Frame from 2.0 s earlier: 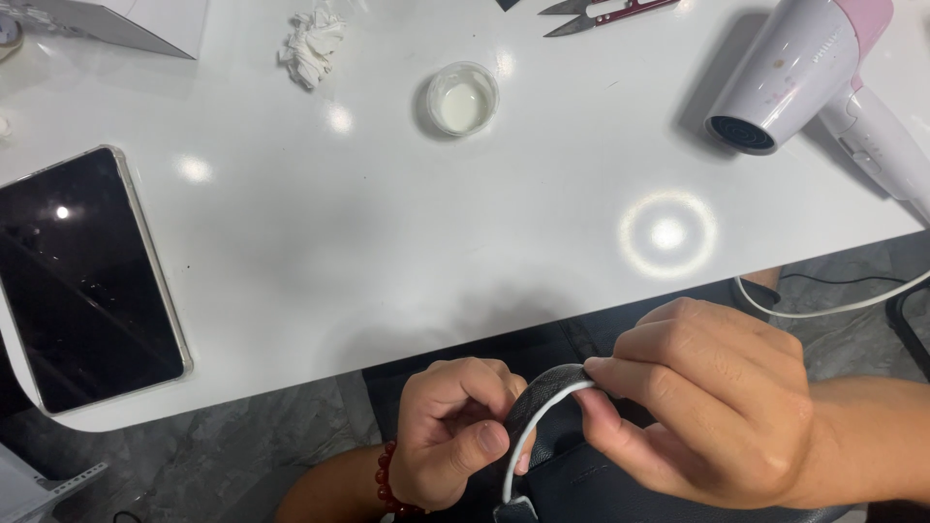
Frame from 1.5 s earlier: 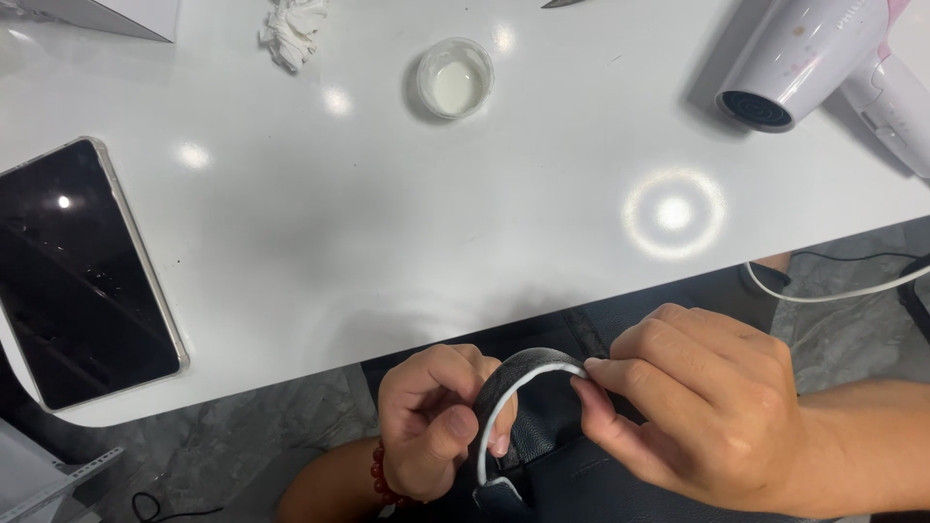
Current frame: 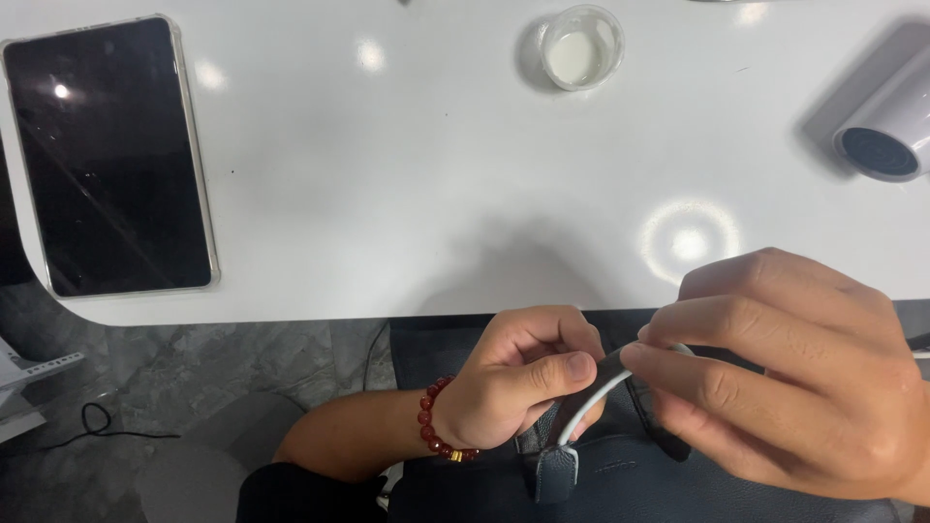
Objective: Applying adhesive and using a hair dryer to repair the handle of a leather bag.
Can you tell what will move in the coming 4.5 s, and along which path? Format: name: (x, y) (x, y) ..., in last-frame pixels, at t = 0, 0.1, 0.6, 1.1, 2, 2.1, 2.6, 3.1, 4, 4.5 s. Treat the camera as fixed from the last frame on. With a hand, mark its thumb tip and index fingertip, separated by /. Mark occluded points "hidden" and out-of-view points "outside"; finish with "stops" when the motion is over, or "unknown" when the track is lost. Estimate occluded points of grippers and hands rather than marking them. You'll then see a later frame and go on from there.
dark navy leather bag: (618, 458) (614, 457) (603, 458) (594, 458) (589, 461) (588, 461) (588, 451) (623, 441) (658, 434) (651, 434)
left hand: (579, 358)/(585, 381) (586, 357)/(589, 385) (588, 354)/(592, 383) (592, 355)/(602, 374) (597, 359)/(614, 358) (594, 361)/(616, 352) (590, 348)/(591, 378) (592, 355)/(597, 374) (584, 376)/(577, 385) (590, 381)/(573, 383)
right hand: (637, 385)/(641, 343) (617, 396)/(633, 359) (596, 415)/(599, 377) (586, 434)/(599, 394) (595, 456)/(578, 425) (597, 455)/(570, 424) (602, 387)/(589, 377) (650, 359)/(665, 346) (678, 361)/(719, 360) (671, 363)/(713, 364)

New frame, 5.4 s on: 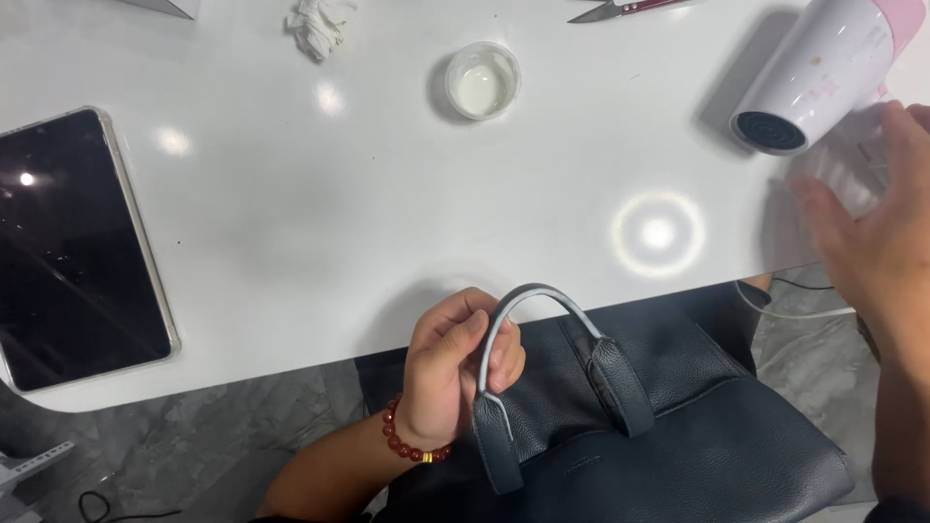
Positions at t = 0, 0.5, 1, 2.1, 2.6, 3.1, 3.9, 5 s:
pink and white hair dryer: (840, 70) (847, 114) (625, 228) (637, 237) (712, 151) (764, 93) (649, 108) (649, 108)
dark navy leather bag: (589, 429) (580, 436) (573, 430) (576, 432) (573, 437) stops
left hand: (476, 312)/(502, 334) (487, 315)/(519, 337) (485, 286)/(511, 262) (487, 293)/(518, 275) (485, 303)/(512, 279) (503, 345)/(538, 319) (520, 351)/(558, 334) (535, 381)/(573, 373)
right hand: (805, 175)/(881, 106) (844, 223)/(841, 199) (712, 262)/(766, 201) (695, 261)/(730, 202) unknown

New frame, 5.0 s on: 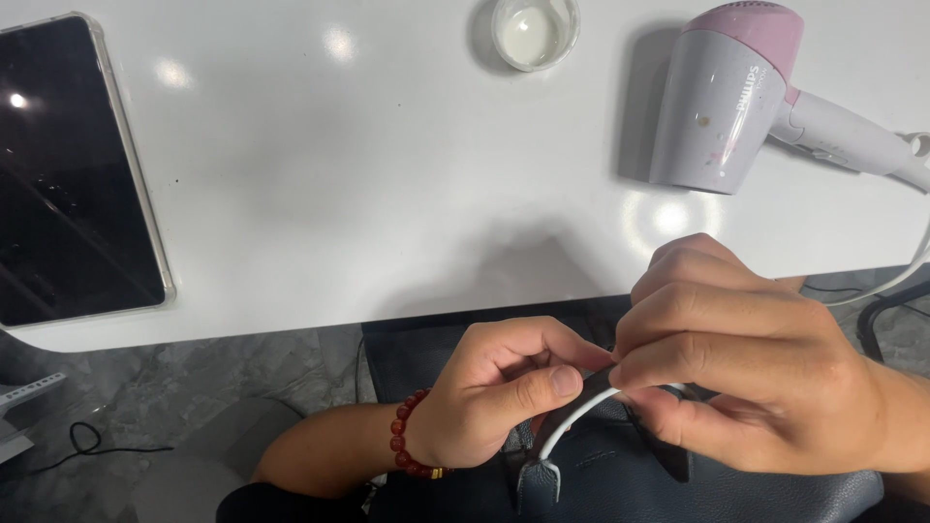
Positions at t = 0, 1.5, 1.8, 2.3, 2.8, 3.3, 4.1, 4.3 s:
dark navy leather bag: (603, 443) (609, 442) (611, 442) (611, 441) (618, 438) stops
left hand: (566, 376)/(604, 372) (561, 374)/(596, 371) (560, 374)/(594, 373) (555, 372)/(594, 370) (550, 369)/(584, 361) (539, 368)/(577, 358) (524, 369)/(561, 348) (524, 371)/(561, 351)
right hand: (622, 412)/(623, 384) (624, 400)/(631, 371) (623, 392)/(638, 365) (622, 385)/(641, 352) (619, 373)/(647, 340) (619, 372)/(658, 340) (623, 366)/(670, 350) (628, 366)/(673, 359)

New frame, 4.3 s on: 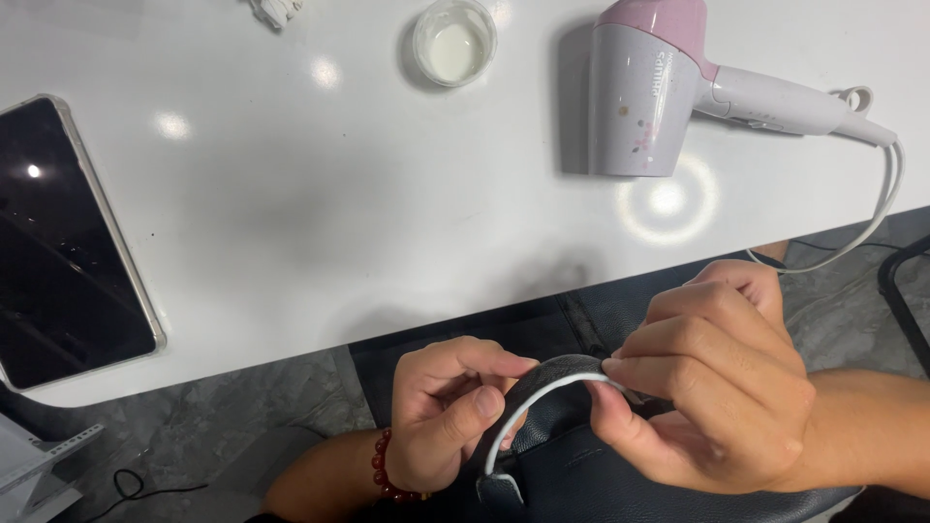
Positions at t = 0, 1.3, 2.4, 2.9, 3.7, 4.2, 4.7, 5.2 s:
pink and white hair dryer: (660, 81) (660, 81) (660, 81) (660, 81) (670, 86) (595, 232) (600, 250) (595, 262)
dark navy leather bag: (584, 443) (581, 447) (533, 444) (536, 448) (536, 452) (555, 443) (558, 439) (560, 438)
left hand: (489, 388)/(525, 363) (474, 376)/(507, 347) (467, 353)/(479, 346) (463, 351)/(471, 344) (451, 329)/(479, 317) (445, 332)/(472, 294) (450, 334)/(468, 294) (465, 375)/(462, 296)
right hand: (577, 376)/(616, 366) (578, 367)/(621, 373) (560, 364)/(591, 363) (556, 368)/(583, 356) (747, 156)/(765, 81) (654, 263)/(691, 200) (640, 265)/(669, 241) (630, 253)/(662, 221)

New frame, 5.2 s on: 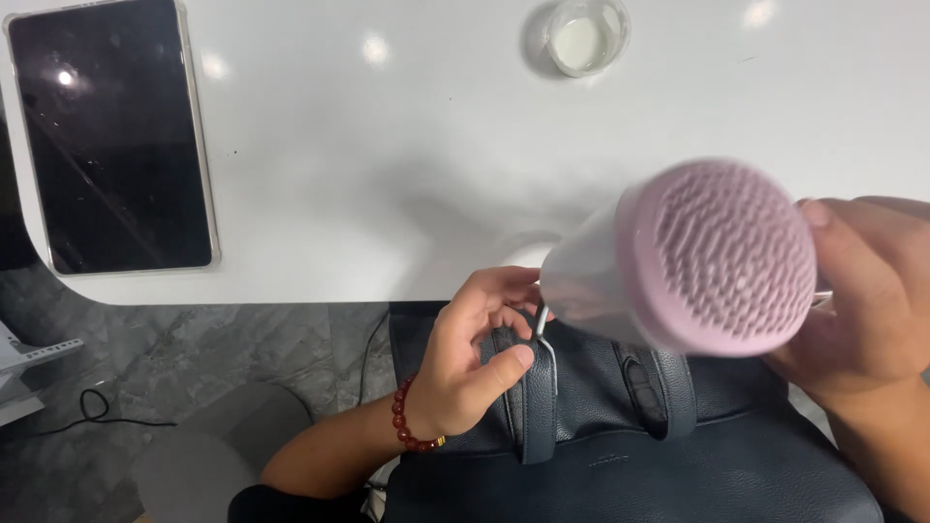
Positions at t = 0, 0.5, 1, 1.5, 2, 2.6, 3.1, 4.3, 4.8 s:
pink and white hair dryer: (695, 261) (661, 294) (645, 246) (628, 230) (646, 210) (603, 260) (604, 245) (737, 280) (744, 263)
left hand: (523, 351)/(533, 274) (530, 339)/(528, 274) (504, 312)/(496, 263) (450, 228)/(448, 201) (568, 276)/(594, 148) (546, 320)/(579, 196) (551, 287)/(594, 183) (566, 271)/(593, 208) (564, 266)/(580, 220)
right hand: (717, 262)/(790, 229) (694, 290)/(768, 233) (746, 220)/(755, 191) (740, 213)/(734, 184) (699, 186)/(738, 139) (654, 223)/(694, 178) (673, 219)/(702, 172) (779, 253)/(832, 217) (776, 248)/(848, 215)

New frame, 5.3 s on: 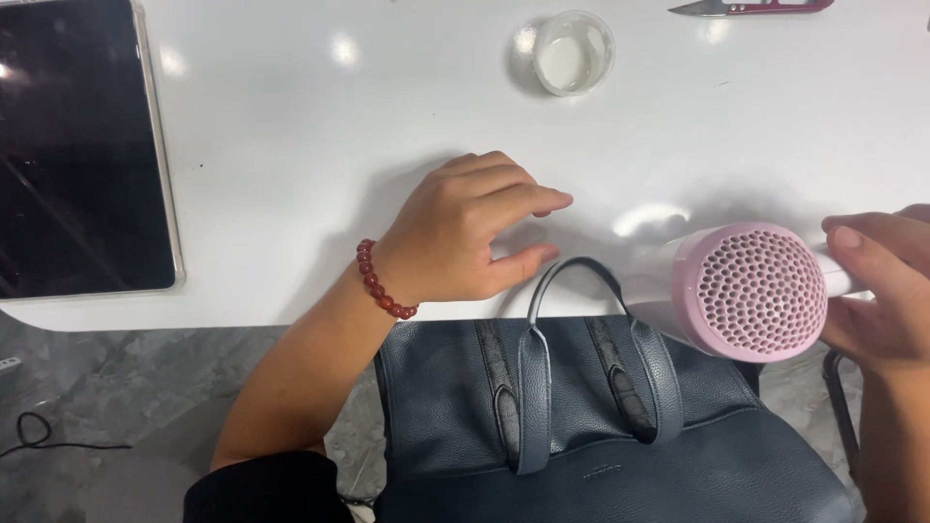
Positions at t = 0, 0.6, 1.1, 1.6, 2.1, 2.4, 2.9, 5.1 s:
pink and white hair dryer: (744, 289) (650, 251) (625, 236) (609, 291) (651, 205) (645, 219) (612, 290) hidden
left hand: (552, 251)/(561, 210) (533, 212)/(545, 186) (493, 149)/(499, 133) (495, 152)/(500, 138) (501, 157)/(504, 142) (504, 162)/(507, 147) (504, 162)/(506, 149) (549, 426)/(587, 404)
right hand: (759, 273)/(837, 230) (692, 222)/(737, 183) (702, 217)/(725, 184) (723, 218)/(730, 194) (722, 203)/(762, 160) (720, 213)/(750, 171) (672, 257)/(710, 216) unknown

